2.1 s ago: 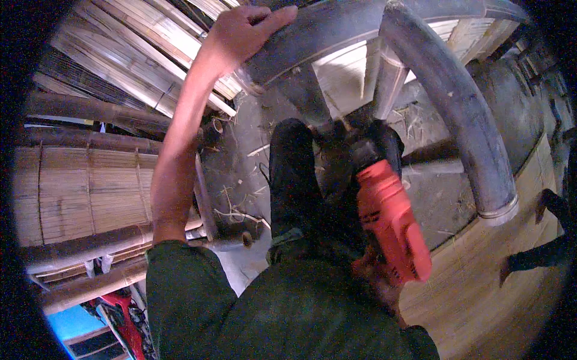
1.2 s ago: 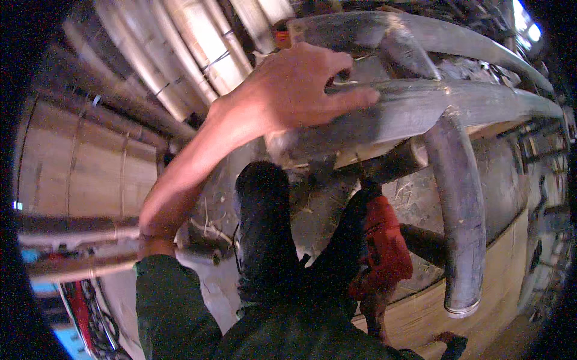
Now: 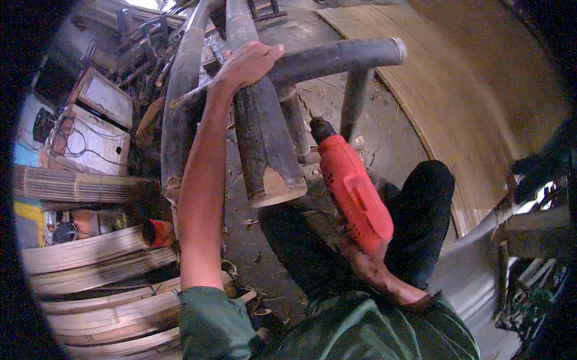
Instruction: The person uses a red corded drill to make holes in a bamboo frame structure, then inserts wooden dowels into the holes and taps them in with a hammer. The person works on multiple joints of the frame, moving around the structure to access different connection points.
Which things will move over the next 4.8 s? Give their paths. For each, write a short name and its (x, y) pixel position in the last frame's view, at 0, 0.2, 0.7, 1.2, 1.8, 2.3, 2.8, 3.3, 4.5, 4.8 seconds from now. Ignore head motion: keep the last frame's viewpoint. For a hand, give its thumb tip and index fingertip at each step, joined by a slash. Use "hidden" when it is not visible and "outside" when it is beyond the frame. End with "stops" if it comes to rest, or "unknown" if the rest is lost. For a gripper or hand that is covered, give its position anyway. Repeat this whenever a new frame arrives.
red corded drill: (352, 187) (329, 188) (329, 187) (328, 180) (330, 185) (335, 186) (337, 184) (339, 181) stops
left hand: (281, 48)/(273, 56) (275, 49)/(263, 57) (277, 48)/(271, 53) (278, 48)/(272, 54) (280, 48)/(270, 56) (278, 49)/(264, 59) stops
right hand: (344, 239)/(349, 224) (316, 242)/(323, 224) (313, 234)/(317, 219) (314, 227)/(318, 212) (307, 236)/(313, 218) (309, 239)/(318, 220) (312, 240)/(324, 215) (314, 241)/(328, 213) (317, 237)/(325, 221) (319, 236)/(329, 217)

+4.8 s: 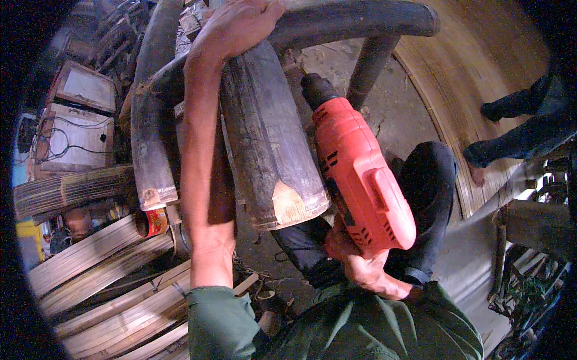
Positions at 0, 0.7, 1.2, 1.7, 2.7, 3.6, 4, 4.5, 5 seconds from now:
red corded drill: (360, 171) (365, 157) (372, 157) (376, 151) (446, 158) (422, 146) (424, 146) (419, 147) (425, 145)
left hand: (275, 2)/(257, 18) (270, 7)/(259, 13) (275, 2)/(262, 12) (274, 16)/(271, 14) (301, 10)/(271, 21) outside/(337, 9) outside/(332, 9) outside/(343, 9) outside/(342, 9)
right hand: (332, 235)/(343, 214) (344, 225)/(356, 198) (348, 224)/(358, 201) (359, 224)/(368, 197) (425, 206)/(430, 187) (408, 194)/(414, 168) (408, 193)/(412, 169) (398, 197)/(402, 171) (406, 198)/(413, 170)

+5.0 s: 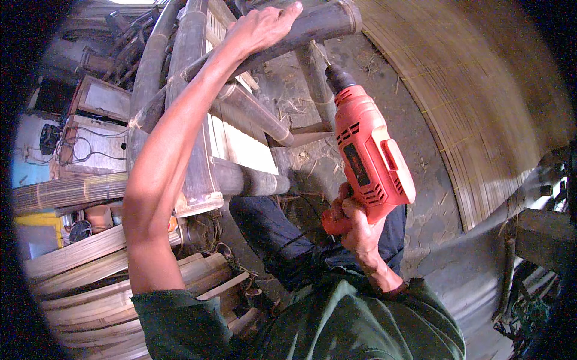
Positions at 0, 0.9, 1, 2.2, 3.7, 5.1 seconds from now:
red corded drill: (371, 148) (369, 150) (368, 149) (370, 146) (369, 146) (379, 178)
right hand: (345, 204)/(357, 176) (338, 205)/(353, 178) (337, 205)/(352, 178) (345, 202)/(356, 176) (340, 201)/(352, 175) (346, 220)/(357, 196)

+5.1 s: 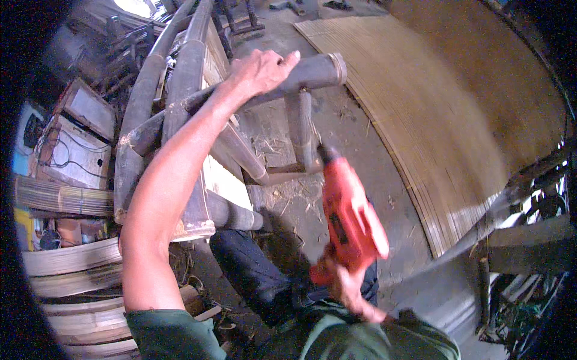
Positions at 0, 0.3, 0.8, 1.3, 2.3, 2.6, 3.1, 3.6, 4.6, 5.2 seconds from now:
red corded drill: (352, 214) (359, 196) (354, 191) (356, 248) hidden hidden hidden hidden (58, 111) (93, 143)
left hand: (295, 58)/(273, 68) (298, 59)/(280, 69) (296, 71)/(278, 79) (292, 97)/(273, 86) (348, 338)/(334, 331) (145, 339)/(148, 336) unknown
right hand: (322, 252)/(331, 230) (344, 226)/(341, 222) (343, 213)/(342, 206) (357, 258)/(347, 261) unknown

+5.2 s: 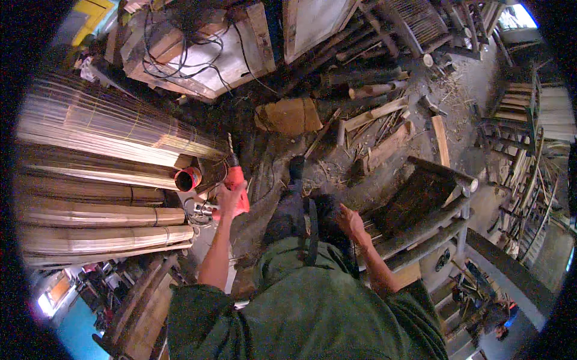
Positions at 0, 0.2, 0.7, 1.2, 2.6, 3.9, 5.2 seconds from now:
red corded drill: (236, 189) (261, 192) (270, 175) (265, 170) stops
left hand: (244, 183)/(224, 182) (270, 189)/(248, 190) (275, 171)/(264, 174) (271, 185)/(263, 180) (325, 176)/(322, 178) (310, 260)/(312, 255) (282, 251)/(270, 253)
right hand: (336, 218)/(339, 205) (344, 223)/(344, 213) (349, 211)/(347, 202) (340, 215)/(340, 207) (385, 185)/(383, 188) (322, 162)/(324, 159) (244, 193)/(233, 190)

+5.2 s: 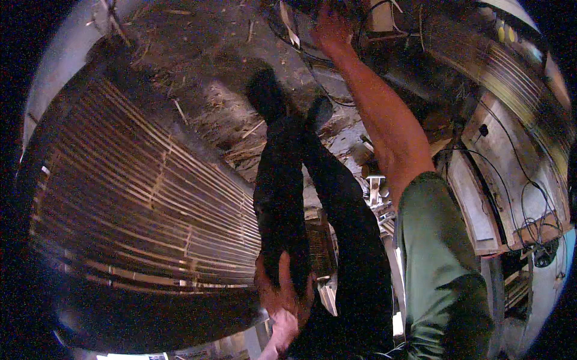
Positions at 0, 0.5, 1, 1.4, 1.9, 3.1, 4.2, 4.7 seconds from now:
long knife with dark handle: hidden hidden (351, 123) (404, 307) hidden hidden hidden hidden
left hand: (309, 277)/(282, 254) (307, 275)/(280, 254) (309, 258)/(285, 242) (363, 291)/(375, 287) unknown
right hand: (313, 30)/(322, 5) (310, 41)/(321, 7) (347, 167)/(361, 130) (394, 326)/(393, 304) outside unknown

